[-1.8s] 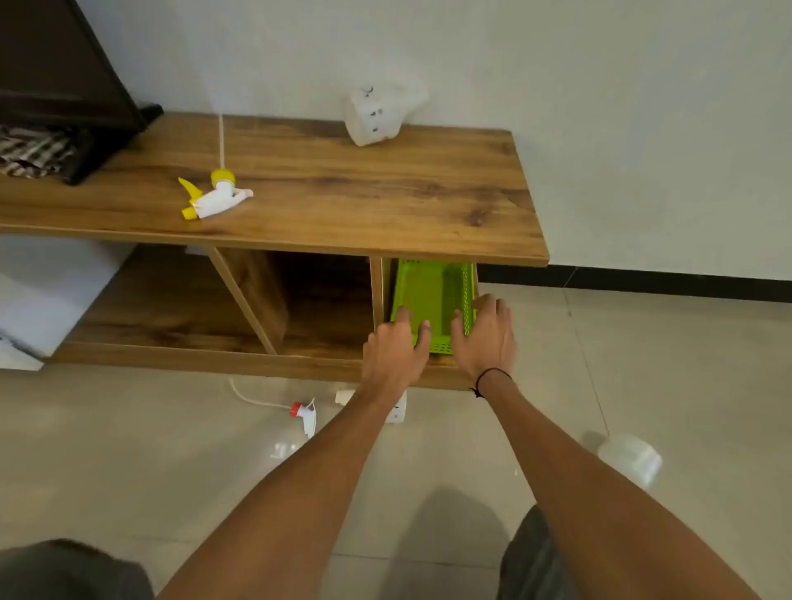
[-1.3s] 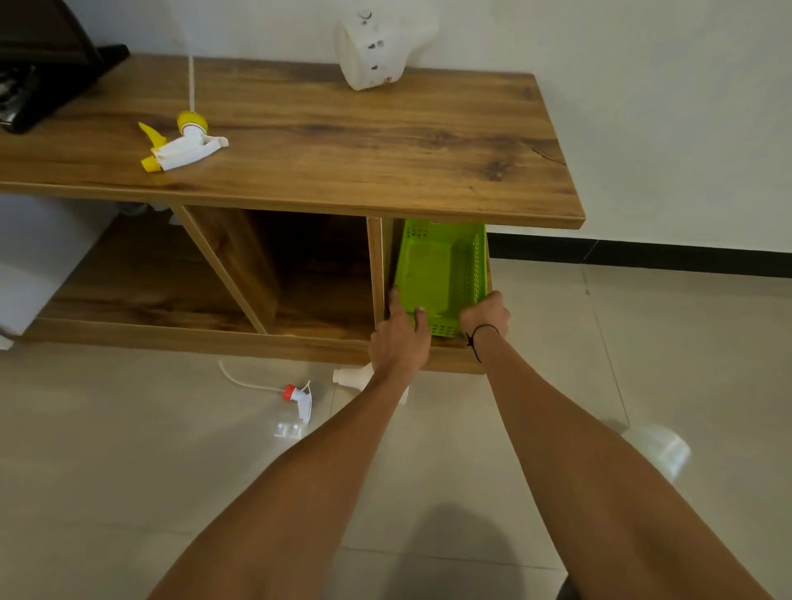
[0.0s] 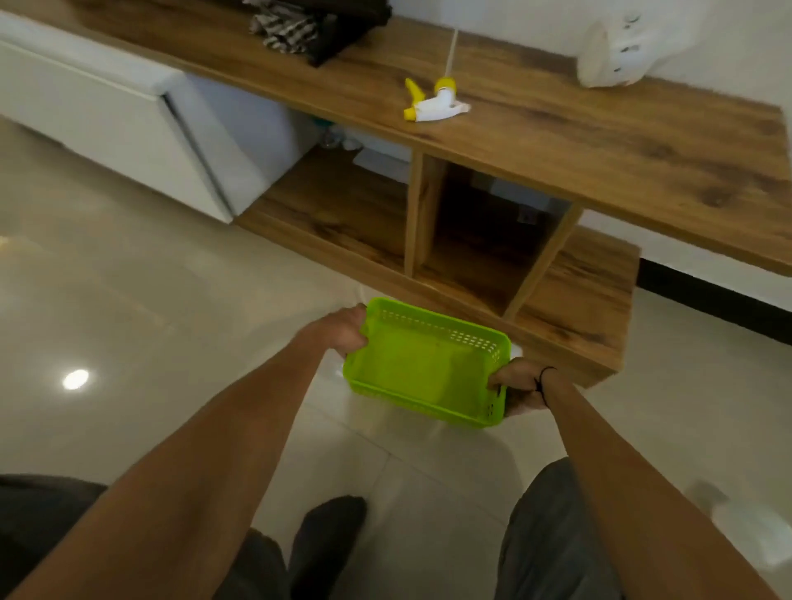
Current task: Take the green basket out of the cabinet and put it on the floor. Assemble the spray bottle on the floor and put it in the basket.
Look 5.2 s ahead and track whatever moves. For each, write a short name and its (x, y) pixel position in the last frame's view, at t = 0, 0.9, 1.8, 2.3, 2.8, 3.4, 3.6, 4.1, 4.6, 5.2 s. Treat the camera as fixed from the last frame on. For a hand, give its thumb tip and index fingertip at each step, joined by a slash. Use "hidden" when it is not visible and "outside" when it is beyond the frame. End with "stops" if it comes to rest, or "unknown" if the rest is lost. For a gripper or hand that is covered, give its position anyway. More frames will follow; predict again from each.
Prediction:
green plastic basket: (428, 361) (320, 343) (312, 347) stops
white spray head with red collar: (414, 339) (414, 339) (414, 339) (419, 345) (422, 329) (341, 238) (319, 234) (319, 234) (356, 254) (331, 260)
translucent white bottle: (488, 351) (488, 351) (488, 351) (493, 350) (497, 362) (436, 340) (422, 335) (380, 317) (367, 301) (343, 323)
left hand: (360, 343)/(363, 323) (279, 325)/(272, 305) (381, 309)/(384, 295) (408, 327)/(425, 317) (404, 321)/(408, 308) (349, 250)/(348, 252) (330, 244)/(334, 247) (327, 245)/(331, 246) (359, 271)/(361, 270) (333, 275)/(342, 274)
right hand: (491, 392)/(491, 389) (360, 392)/(358, 386) (389, 332)/(409, 334) (452, 350)/(459, 324) (458, 359)/(462, 336) (411, 342)/(400, 320) (402, 335)/(389, 317) (377, 314)/(373, 296) (359, 289)/(368, 266) (333, 282)/(354, 260)

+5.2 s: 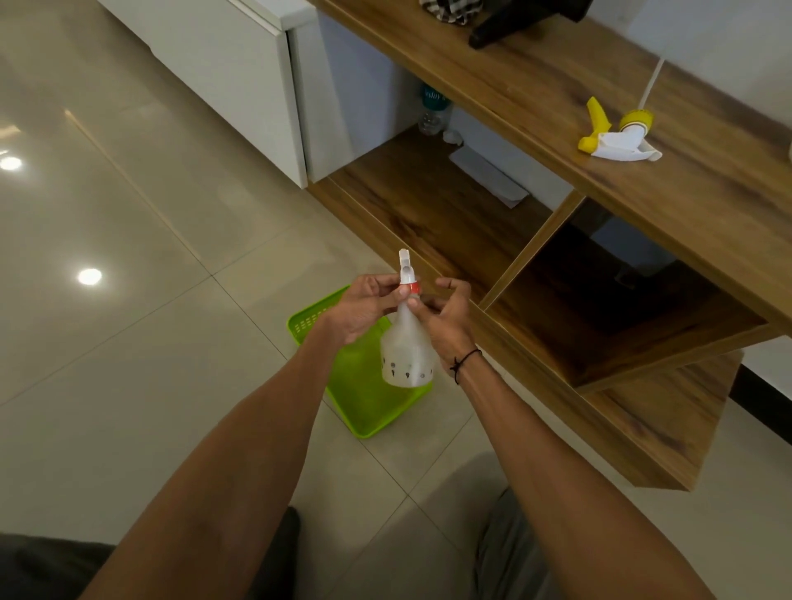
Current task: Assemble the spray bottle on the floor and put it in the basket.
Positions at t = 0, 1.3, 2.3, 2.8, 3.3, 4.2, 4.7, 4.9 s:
white spray head with red collar: (407, 271) (369, 326) (323, 275) (329, 277) (327, 273) (331, 267) (336, 268) (357, 280)
translucent white bottle: (407, 350) (369, 376) (361, 337) (377, 332) (375, 327) (371, 330) (361, 335) (369, 331)
left hand: (409, 292)/(416, 291) (370, 343)/(373, 334) (335, 292)/(345, 288) (342, 293)/(351, 286) (339, 290)/(348, 283) (341, 285)/(351, 280) (344, 290)/(351, 282) (358, 294)/(365, 281)
right hand: (408, 301)/(436, 282) (347, 403)/(394, 360) (346, 349)/(385, 335) (390, 323)/(390, 328) (373, 326)/(390, 326) (383, 322)/(383, 331) (362, 335)/(361, 336) (342, 359)/(379, 334)

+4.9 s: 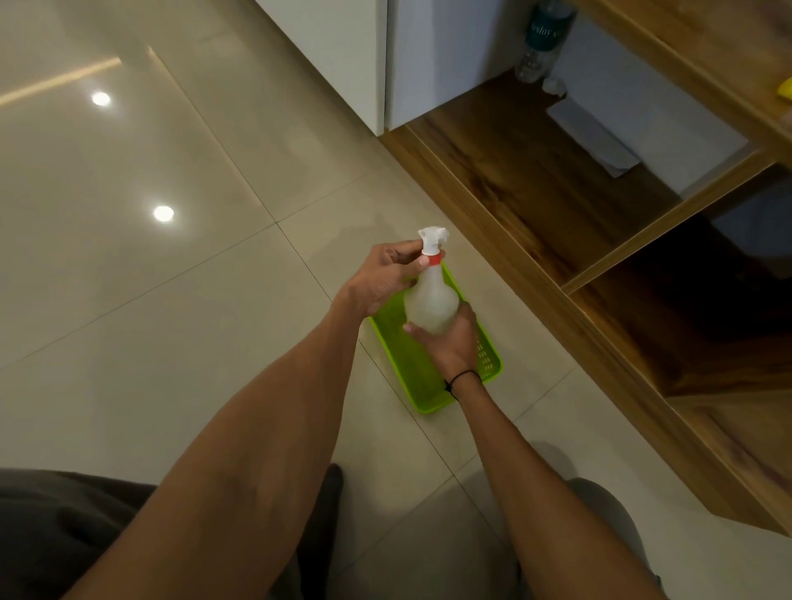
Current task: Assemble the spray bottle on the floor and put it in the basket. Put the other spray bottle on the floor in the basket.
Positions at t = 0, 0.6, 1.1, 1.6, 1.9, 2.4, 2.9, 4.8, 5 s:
translucent white bottle: (432, 301) (419, 283) stops
spray bottle with blue and pink head: hidden hidden hidden outside outside outside outside (523, 368) (501, 358)
left hand: (429, 259)/(438, 246) (413, 293)/(417, 260) (409, 293)/(401, 286) (492, 356)/(476, 363) (557, 420)/(549, 417) (716, 571)/(718, 570) outside (523, 414)/(507, 367) (507, 374)/(469, 337)
right hand: (402, 327)/(443, 305) (406, 302)/(434, 299) (423, 311)/(444, 313) (495, 352)/(510, 353) (566, 415)/(579, 420) (726, 581)/(728, 591) outside (536, 370)/(545, 342) (525, 322)/(537, 303)

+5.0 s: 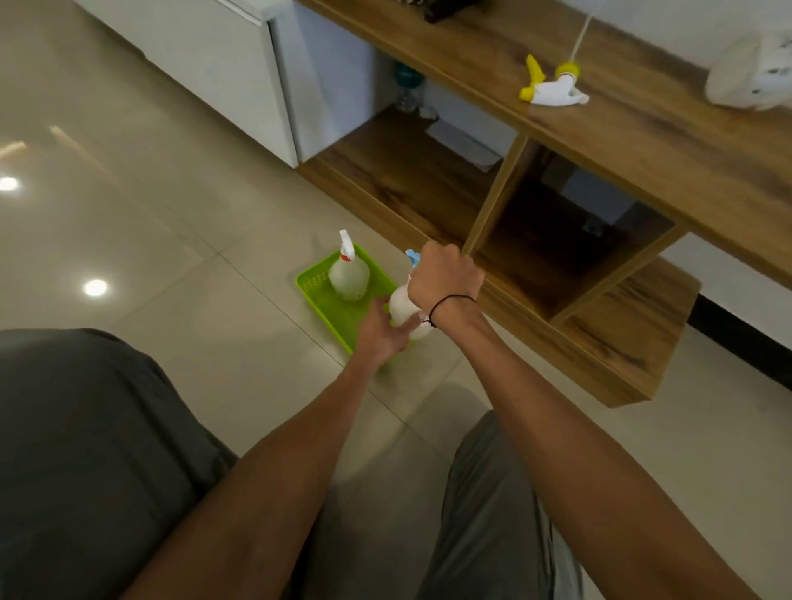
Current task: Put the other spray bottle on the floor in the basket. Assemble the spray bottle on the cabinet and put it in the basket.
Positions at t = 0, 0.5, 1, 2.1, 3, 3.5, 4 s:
spray bottle with blue and pink head: (410, 304) (371, 292) (371, 289) (428, 278) stops
yellow and white spray head: (554, 90) (554, 90) (554, 90) (554, 90) (568, 95) (666, 101) outside
left hand: (421, 320)/(391, 303) (390, 308)/(372, 314) (388, 312)/(367, 319) (514, 179)/(513, 184) (573, 102)/(590, 63) (660, 94)/(710, 63) (699, 83)/(731, 15)
right hand: (419, 273)/(425, 260) (381, 275)/(391, 268) (374, 278)/(389, 270) (538, 159)/(544, 182) (642, 133)/(647, 135) (655, 97)/(666, 69) outside

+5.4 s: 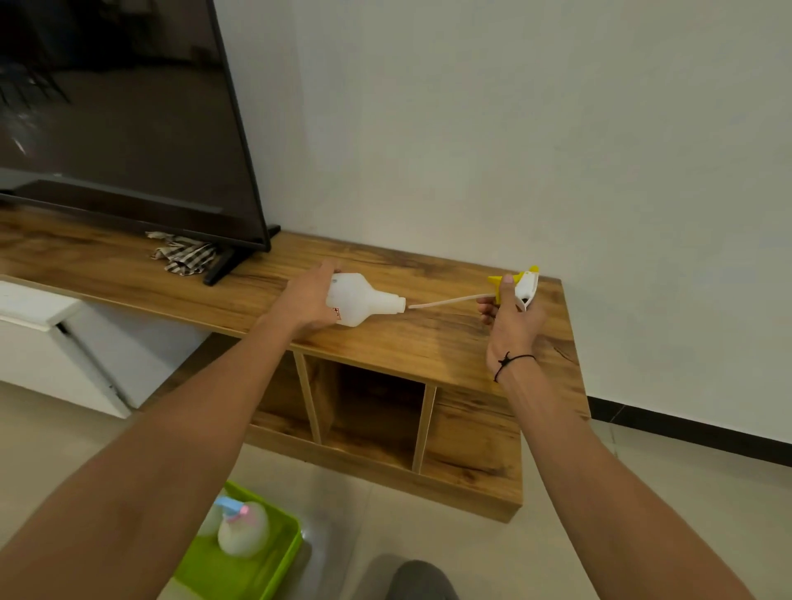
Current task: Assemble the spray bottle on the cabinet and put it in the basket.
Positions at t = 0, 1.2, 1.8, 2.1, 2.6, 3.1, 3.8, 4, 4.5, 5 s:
yellow and white spray head: (521, 288) (411, 306) (326, 369) (299, 384) (307, 398) (312, 407) (310, 410) (303, 418) (262, 450) (222, 516)
translucent white bottle: (359, 299) (343, 315) (265, 405) (249, 428) (239, 438) (249, 444) (251, 458) (248, 472) (245, 512) (245, 560)
left hand: (336, 323)/(341, 270) (317, 340)/(321, 286) (244, 452)/(237, 391) (223, 482)/(217, 418) (212, 467)/(201, 421) (205, 445)/(222, 425) (214, 472)/(228, 452) (229, 512)/(231, 469) (230, 571)/(215, 514) (233, 589)/(218, 549)
right hand: (507, 278)/(500, 287) (387, 325)/(401, 312) (296, 387)/(306, 381) (262, 416)/(280, 396) (270, 425)/(282, 412) (279, 431)/(289, 419) (278, 439)/(286, 427) (275, 450)/(283, 437) (235, 490)/(238, 475) (214, 555)/(228, 529)

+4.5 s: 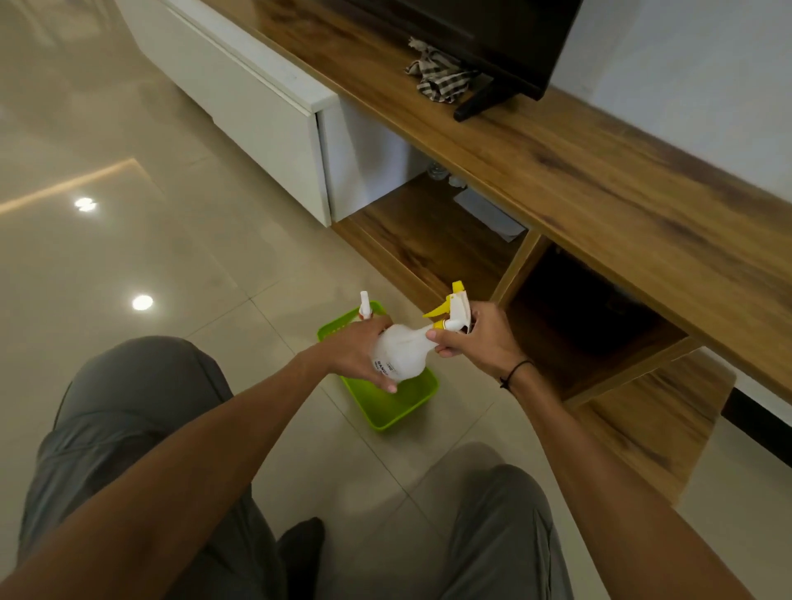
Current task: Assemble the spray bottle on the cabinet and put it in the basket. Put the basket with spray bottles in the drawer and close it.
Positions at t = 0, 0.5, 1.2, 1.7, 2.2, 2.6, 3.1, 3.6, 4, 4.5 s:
green plastic basket: (381, 384) (381, 384) (381, 384) (381, 384) (372, 363) (350, 353) (343, 331) stops
yellow and white spray head: (454, 309) (393, 344) (378, 373) (347, 353) stops
translucent white bottle: (401, 350) (386, 384) (380, 402) (352, 378) stops
left hand: (395, 390)/(392, 340) (386, 402)/(378, 366) (347, 363)/(359, 361) (348, 357)/(330, 359) (362, 378)/(346, 376) (329, 368)/(318, 361) (299, 346)/(307, 353) (243, 213)/(265, 227) outside/(190, 4) (231, 23)/(245, 50)
right hand: (428, 332)/(433, 320) (385, 370)/(401, 358) (379, 400)/(388, 380) (413, 345)/(431, 354) (421, 376)/(420, 375) (399, 362)/(393, 362) (408, 328)/(404, 316) (356, 178)/(349, 186) outside (312, 38)/(317, 63)

